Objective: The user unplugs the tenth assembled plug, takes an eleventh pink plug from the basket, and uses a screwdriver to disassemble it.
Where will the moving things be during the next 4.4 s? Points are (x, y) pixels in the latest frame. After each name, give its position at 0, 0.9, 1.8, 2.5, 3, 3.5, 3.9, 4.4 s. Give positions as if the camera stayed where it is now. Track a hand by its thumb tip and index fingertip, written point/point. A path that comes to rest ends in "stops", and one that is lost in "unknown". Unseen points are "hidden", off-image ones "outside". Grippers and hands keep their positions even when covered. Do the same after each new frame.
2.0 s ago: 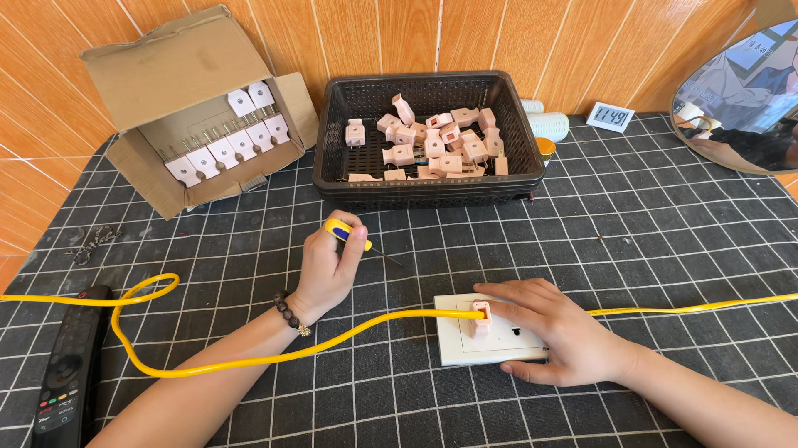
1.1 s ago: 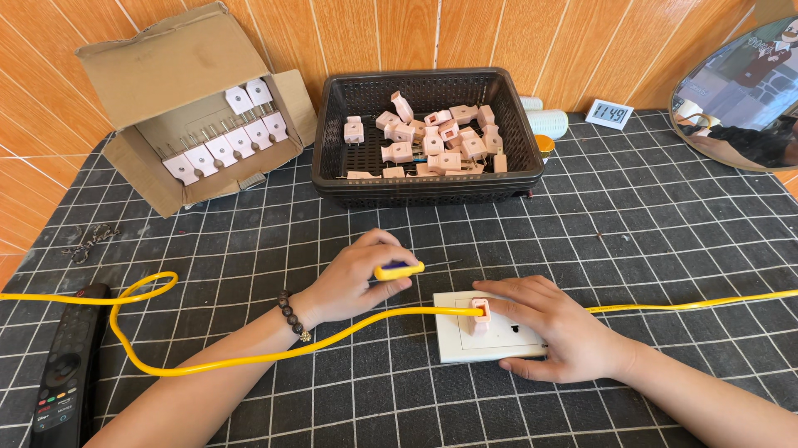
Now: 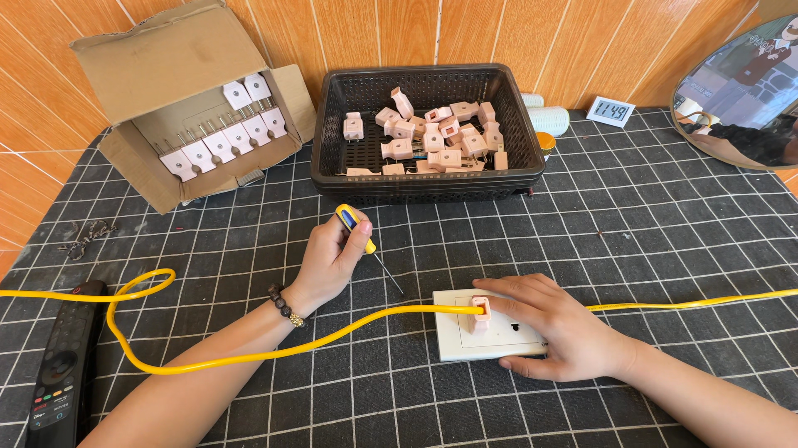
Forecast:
yellow and blue screwdriver: (360, 236) (369, 240) (369, 239) (370, 239) (377, 242) (349, 229) (353, 253) (344, 233)
left hand: (368, 226)/(371, 232) (391, 252)/(384, 256) (390, 251)/(383, 255) (393, 255)/(386, 259) (398, 263)/(394, 263) (377, 232)/(379, 237) (385, 246)/(395, 241) (376, 226)/(361, 228)

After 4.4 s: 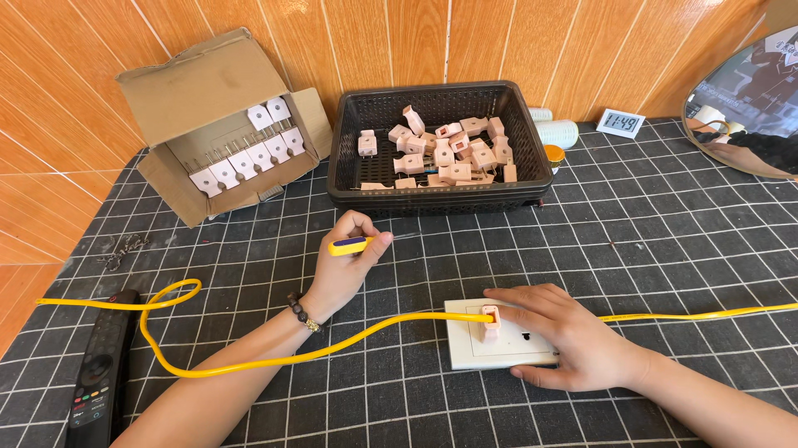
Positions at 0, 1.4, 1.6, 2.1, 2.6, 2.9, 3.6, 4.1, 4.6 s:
yellow and blue screwdriver: (358, 244) (379, 246) (379, 247) (379, 247) (365, 240) (359, 237) (361, 239) (362, 239) (364, 245)
left hand: (388, 236)/(374, 239) (391, 236)/(394, 244) (392, 237)/(393, 245) (392, 238)/(394, 245) (373, 224)/(377, 237) (370, 223)/(372, 237) (373, 223)/(373, 239) (372, 225)/(374, 238) (388, 239)/(388, 242)

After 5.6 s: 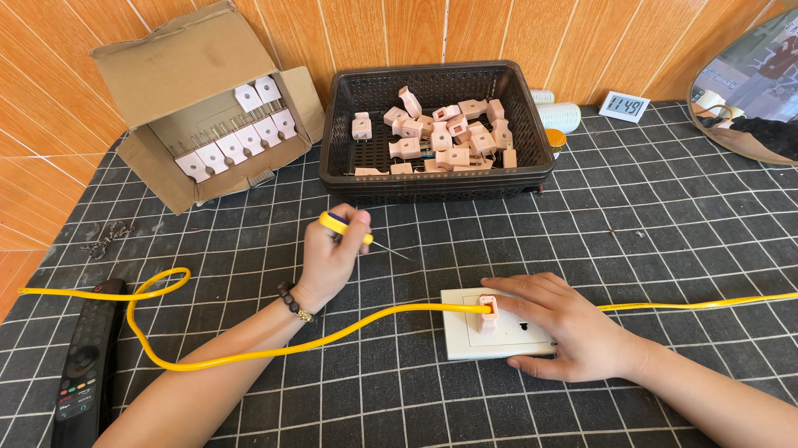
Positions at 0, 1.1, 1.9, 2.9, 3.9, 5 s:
yellow and blue screwdriver: (354, 231) (400, 252) (366, 235) (393, 244) stops
pink plug with yellow cord: (487, 312) (487, 312) (487, 312) (487, 312) (484, 290) (522, 305)
left hand: (365, 216)/(365, 239) (410, 264)/(417, 247) (378, 227)/(379, 233) (460, 367)/(469, 284) (485, 294)/(485, 282) (476, 350)/(482, 283)
right hand: (510, 363)/(490, 302) (509, 365)/(488, 301) (509, 364)/(489, 303) (510, 365)/(489, 301) (511, 358)/(505, 258) (521, 361)/(505, 263)

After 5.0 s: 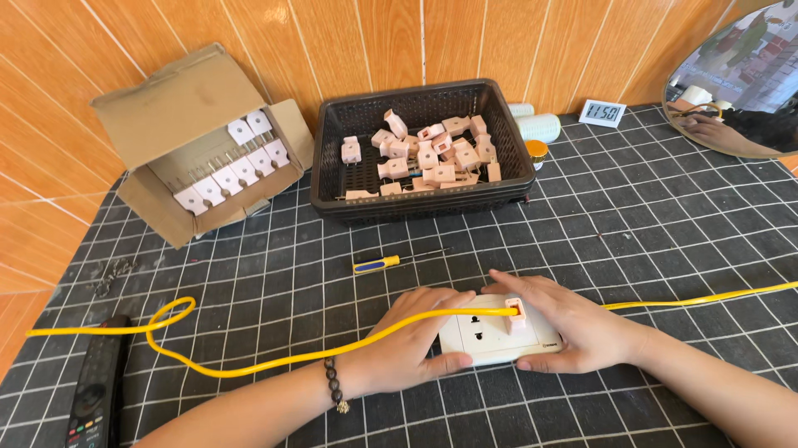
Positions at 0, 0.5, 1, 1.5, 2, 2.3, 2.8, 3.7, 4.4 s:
right hand: (518, 369)/(495, 273) (513, 363)/(495, 271) (512, 363)/(493, 282) (511, 364)/(487, 295) (511, 363)/(488, 287) (511, 361)/(492, 287) (510, 363)/(487, 298) (510, 363)/(488, 300) (510, 363)/(490, 286)

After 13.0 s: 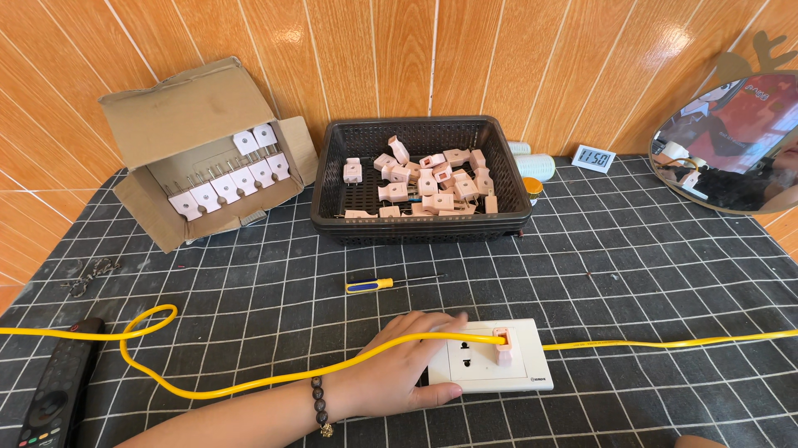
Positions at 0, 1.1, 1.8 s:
pink plug with yellow cord: (503, 346) (503, 346) (502, 364)
left hand: (459, 390)/(464, 316) (463, 396)/(466, 318) (465, 418)/(494, 385)

